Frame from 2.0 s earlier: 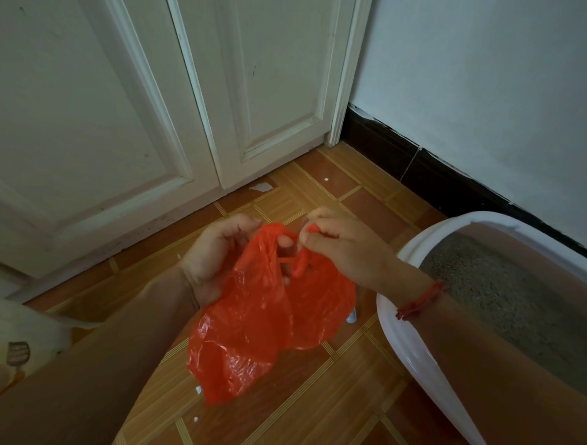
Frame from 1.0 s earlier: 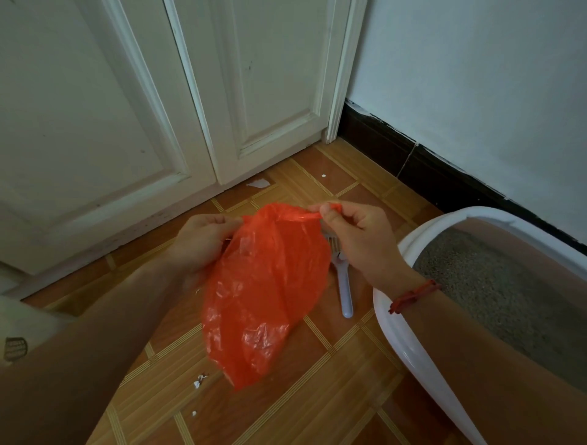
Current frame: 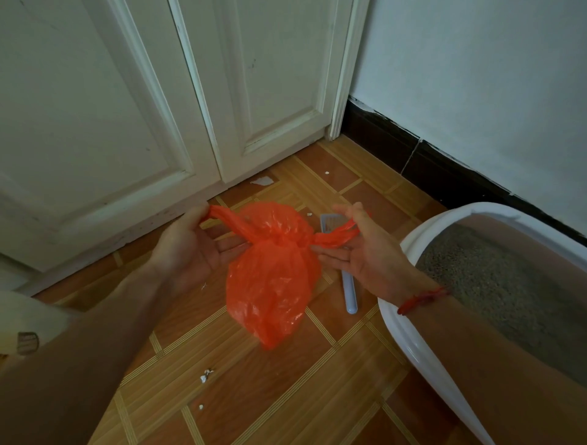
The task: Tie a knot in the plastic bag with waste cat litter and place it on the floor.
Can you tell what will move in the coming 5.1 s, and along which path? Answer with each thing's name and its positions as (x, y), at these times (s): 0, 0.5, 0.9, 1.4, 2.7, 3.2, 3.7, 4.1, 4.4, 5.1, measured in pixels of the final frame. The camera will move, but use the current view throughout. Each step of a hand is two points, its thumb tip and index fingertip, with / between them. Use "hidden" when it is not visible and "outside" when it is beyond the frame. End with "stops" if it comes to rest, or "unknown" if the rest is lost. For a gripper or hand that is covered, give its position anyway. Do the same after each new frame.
red plastic bag of waste litter: (273, 271) (281, 258) (282, 275) (289, 288) (289, 262) (309, 203) hidden hidden hidden hidden
left hand: (217, 202)/(232, 220) (266, 233)/(274, 223) (277, 228)/(282, 219) (295, 254)/(294, 247) (287, 244)/(288, 245) (302, 179)/(302, 171) unknown
right hand: (343, 210)/(327, 212) (313, 220)/(305, 228) (295, 223)/(292, 229) (279, 251)/(281, 246) (298, 243)/(305, 239) (323, 178)/(341, 175) unknown

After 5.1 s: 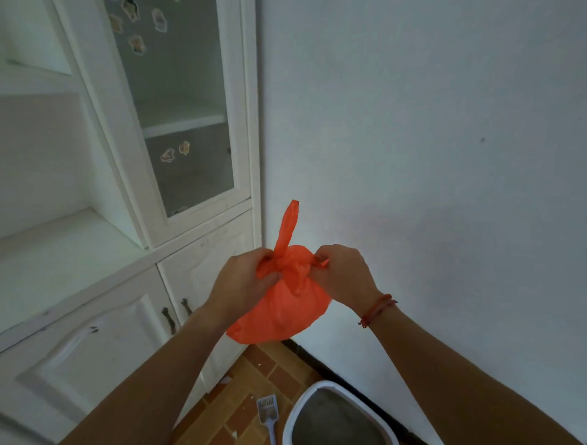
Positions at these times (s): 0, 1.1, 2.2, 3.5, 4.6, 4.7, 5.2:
red plastic bag of waste litter: (284, 298) outside hidden hidden hidden hidden hidden
left hand: (280, 269)/(277, 252) outside unknown
right hand: (309, 260)/(315, 267) outside unknown

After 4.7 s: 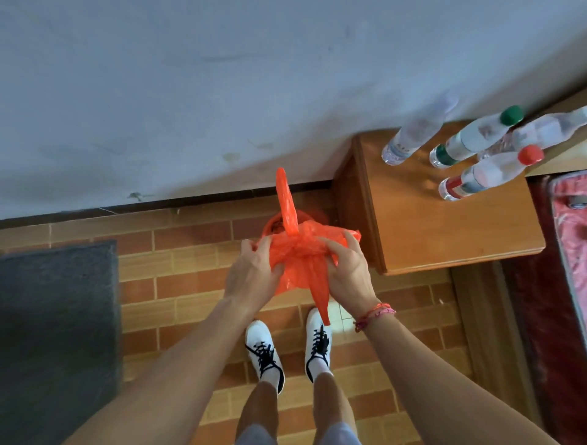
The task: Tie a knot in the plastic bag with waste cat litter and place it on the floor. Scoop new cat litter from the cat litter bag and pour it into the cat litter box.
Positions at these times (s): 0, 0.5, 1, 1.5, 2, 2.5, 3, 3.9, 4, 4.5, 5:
red plastic bag of waste litter: (303, 257) (297, 234) (291, 241) (293, 240) (291, 242) (291, 242) (291, 242) (291, 242) (291, 242) hidden hidden
left hand: (286, 256)/(275, 235) (287, 240)/(284, 225) (282, 242)/(280, 233) (285, 244)/(281, 235) (284, 236)/(277, 225) (271, 197)/(244, 165) (193, 133)/(140, 70) unknown
right hand: (320, 249)/(311, 237) (309, 237)/(303, 227) (300, 238)/(295, 230) (302, 240)/(296, 232) (298, 233)/(302, 219) (301, 202)/(312, 170) (329, 121)/(352, 28) unknown

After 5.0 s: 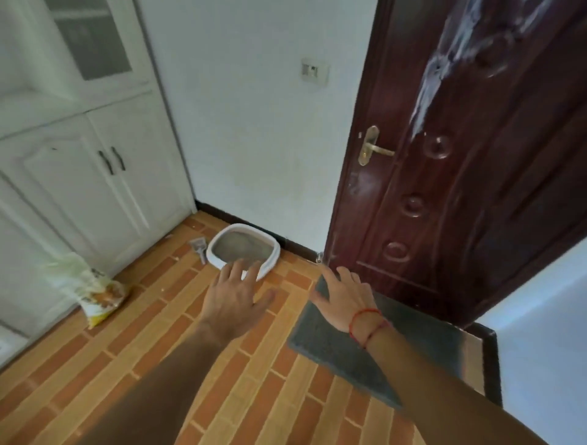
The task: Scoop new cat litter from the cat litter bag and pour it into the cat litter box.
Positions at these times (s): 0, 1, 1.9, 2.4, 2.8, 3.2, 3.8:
left hand: (273, 291)/(256, 271) (63, 343)/(46, 327) (40, 260)/(25, 268) (40, 232)/(31, 243) (34, 230)/(29, 243) (42, 242)/(30, 252) (50, 269)/(46, 280)
right hand: (311, 287)/(321, 262) (144, 307)/(150, 279) (101, 244)/(107, 231) (84, 226)/(91, 218) (67, 223)/(73, 217) (63, 227)/(70, 223) (75, 255)/(84, 254)

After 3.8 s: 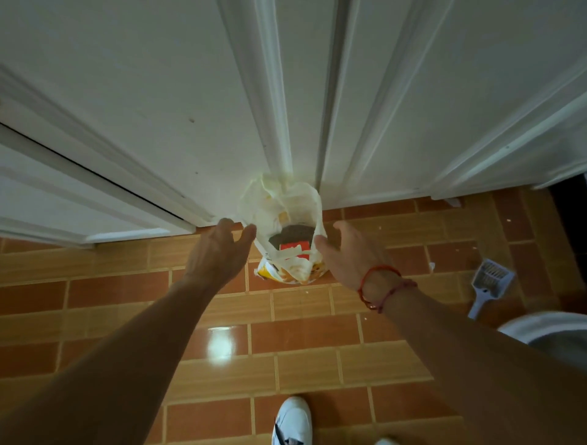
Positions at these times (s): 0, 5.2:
white and yellow cat litter bag: (286, 234) (429, 348)
left hand: (253, 223)/(238, 229) (424, 341)/(417, 358)
right hand: (316, 230)/(332, 224) (391, 310)/(403, 307)

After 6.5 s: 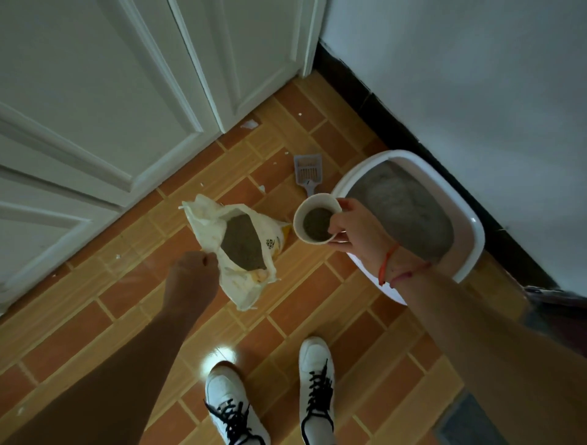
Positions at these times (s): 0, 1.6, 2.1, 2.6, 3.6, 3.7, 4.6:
white and yellow cat litter bag: (238, 250) hidden (231, 246) (244, 244) (232, 244) (231, 244) (215, 246)
red paper cup: (318, 220) hidden (498, 251) (486, 251) (380, 237) (348, 223) (225, 246)

